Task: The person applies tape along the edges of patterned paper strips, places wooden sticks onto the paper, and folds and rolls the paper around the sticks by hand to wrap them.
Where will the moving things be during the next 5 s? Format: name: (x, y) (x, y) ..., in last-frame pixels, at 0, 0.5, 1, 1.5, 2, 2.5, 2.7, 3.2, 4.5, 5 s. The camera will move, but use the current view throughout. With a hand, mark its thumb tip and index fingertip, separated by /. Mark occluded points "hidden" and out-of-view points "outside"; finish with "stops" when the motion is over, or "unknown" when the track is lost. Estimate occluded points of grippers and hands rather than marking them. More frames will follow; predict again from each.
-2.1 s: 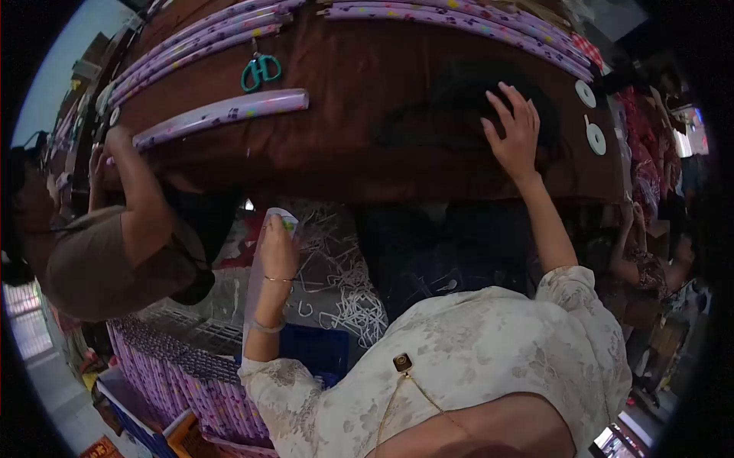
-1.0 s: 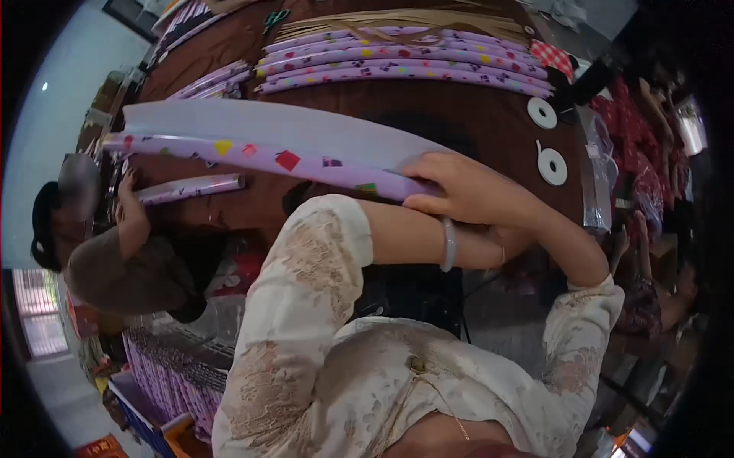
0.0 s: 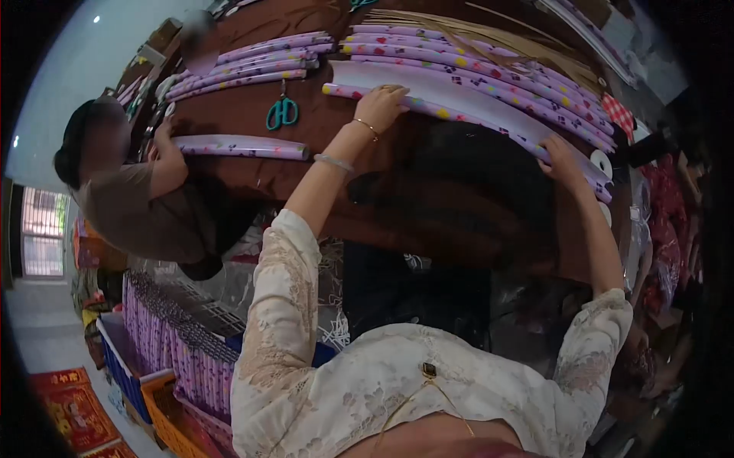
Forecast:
purple patterned paper roll: (476, 110) (472, 121) (475, 122) (475, 123) (482, 124) (480, 122) (478, 122) (470, 123) stops
white tape roll with loose end: (604, 214) (604, 214) (604, 214) (604, 214) (604, 214) (604, 214) (604, 214) (604, 214) (516, 110) (542, 167)
white tape roll: (601, 164) (601, 164) (601, 164) (601, 163) (603, 164) (625, 197) stops
left hand: (403, 103)/(405, 91) (397, 120)/(393, 102) (395, 117)/(396, 103) (393, 119)/(395, 107) (391, 121)/(393, 107) (392, 119)/(394, 107) (391, 118)/(396, 105) (399, 121)/(401, 107) (401, 123)/(407, 102) (303, 241)/(375, 182)
right hand: (543, 158)/(545, 144) (543, 163)/(547, 146) (554, 167)/(559, 155) (610, 175)/(613, 164) (611, 185)/(607, 171) (622, 210)/(626, 200) (613, 194)/(612, 185) (587, 183)/(588, 167) (533, 121)/(525, 121) (564, 178)/(539, 163)

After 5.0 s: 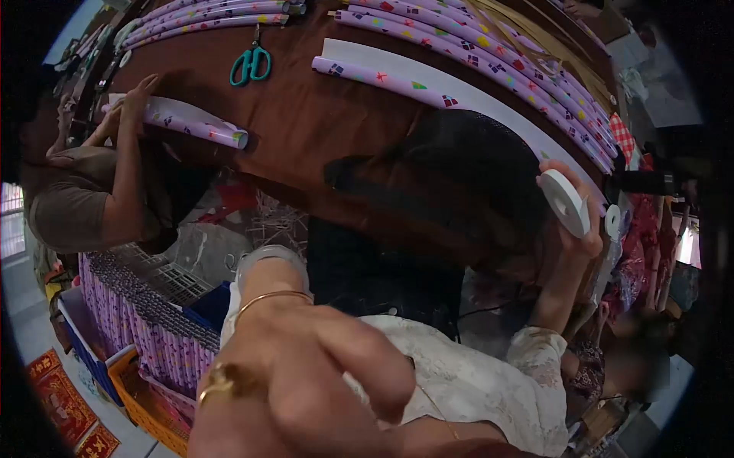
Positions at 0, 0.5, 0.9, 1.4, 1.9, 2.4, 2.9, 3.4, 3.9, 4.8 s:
white tape roll with loose end: (564, 203) (537, 225) (528, 230) (503, 220) (492, 223) (509, 203) (481, 96) (467, 99) (466, 99) (488, 99)
left hand: (339, 423)/(467, 351) (308, 442)/(370, 399) outside/(379, 452) (491, 198)/(486, 192) (481, 218)/(479, 211) (407, 130)/(400, 127) (332, 42)/(325, 44) (328, 44)/(321, 48) stops
right hand: (592, 237)/(566, 203) (565, 262)/(543, 223) (556, 253)/(534, 233) (522, 252)/(516, 234) (516, 247)/(504, 241) (546, 200)/(504, 190) (481, 67)/(486, 94) (473, 77)/(477, 100) (469, 76)/(468, 93) (493, 76)/(487, 92)

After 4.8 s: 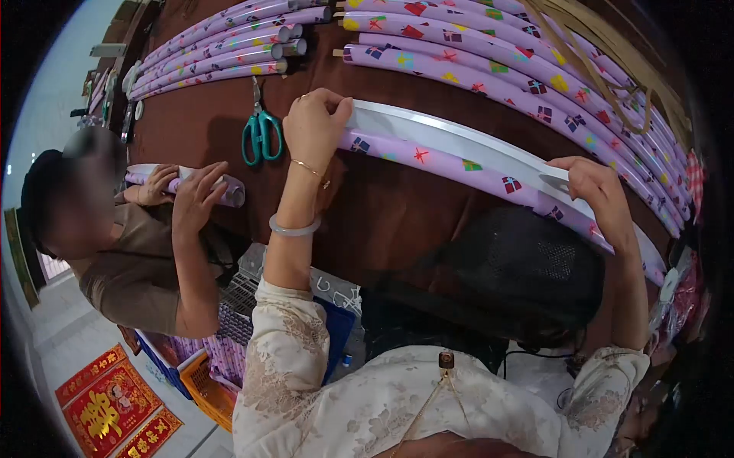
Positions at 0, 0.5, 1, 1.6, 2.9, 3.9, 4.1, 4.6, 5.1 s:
white tape roll with loose end: (559, 177) (644, 239) (640, 233) (631, 226) (625, 221) (617, 216) hidden hidden hidden
left hand: (348, 101)/(338, 107) (349, 99)/(336, 105) (347, 98)/(335, 104) (348, 99)/(336, 106) (343, 101)/(332, 107) (348, 99)/(332, 103) (348, 96)/(333, 95) (451, 133)/(455, 121) (457, 138)/(469, 130)
right hand: (571, 170)/(558, 178) (637, 228)/(634, 228) (633, 219)/(638, 227) (626, 218)/(638, 229) (622, 214)/(635, 223) (619, 212)/(631, 218) (619, 210)/(631, 214) stops

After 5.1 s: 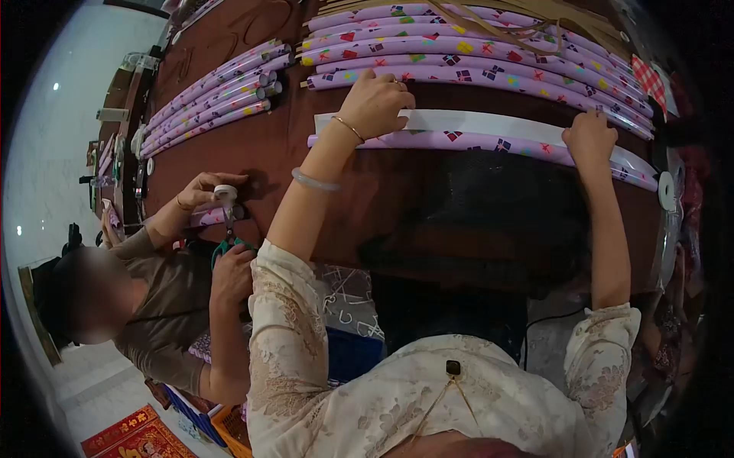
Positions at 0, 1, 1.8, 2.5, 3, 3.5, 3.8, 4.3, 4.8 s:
purple patterned paper roll: (468, 132) (468, 132) (468, 132) (468, 132) (468, 132) (468, 132) (481, 133) (496, 135) (532, 127)
left hand: (400, 117)/(406, 109) (386, 114)/(386, 103) (330, 117)/(324, 109) (344, 118)/(338, 108) (331, 118)/(324, 109) (320, 118)/(313, 110) (337, 102)/(335, 100) (447, 117)/(446, 111) (516, 118)/(507, 111)

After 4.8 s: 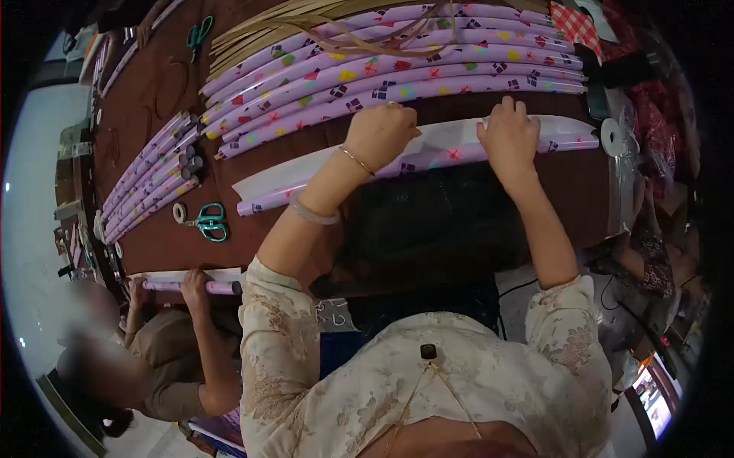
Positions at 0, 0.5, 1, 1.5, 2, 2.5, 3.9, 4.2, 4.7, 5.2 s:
purple patterned paper roll: (430, 147) (451, 139) (458, 140) (496, 142) stops
white tape roll with loose end: hidden hidden (561, 123) (585, 123) (586, 126) (602, 134) (599, 134) (595, 133) stops
left hand: (417, 134)/(407, 128) (452, 125)/(439, 118) (452, 126)/(435, 122) (445, 127)/(441, 118) (449, 119)/(486, 117) (451, 116)/(504, 117) (463, 120)/(508, 124) (456, 121)/(496, 126) stops
right hand: (484, 125)/(500, 119) (484, 133)/(502, 118) (554, 131)/(555, 126) (579, 124)/(578, 129) (577, 123)/(589, 124) (594, 129)/(600, 132) (596, 138)/(596, 138) (590, 136)/(590, 136) (586, 138)/(590, 133) (585, 136)/(591, 126)

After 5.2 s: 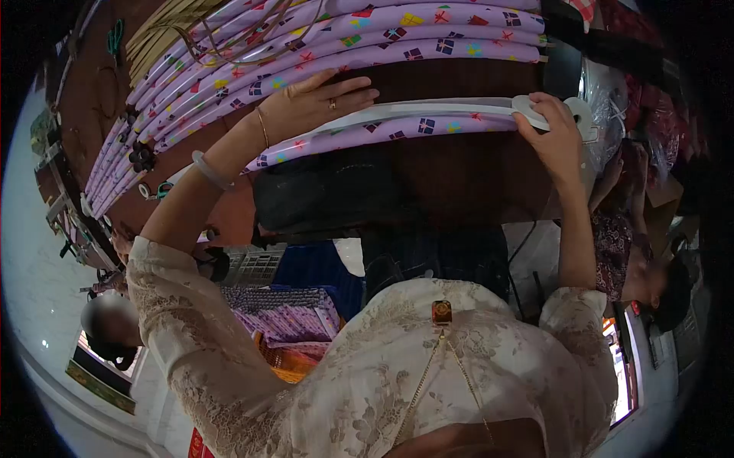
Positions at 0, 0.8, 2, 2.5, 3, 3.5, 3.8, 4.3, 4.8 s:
left hand: (329, 99)/(374, 101) (328, 103)/(373, 105) (341, 112)/(379, 108) (320, 120)/(356, 106) (338, 124)/(360, 108) (387, 113)/(413, 101) (397, 116)/(423, 104) (413, 116)/(440, 107) (432, 110)/(459, 102)

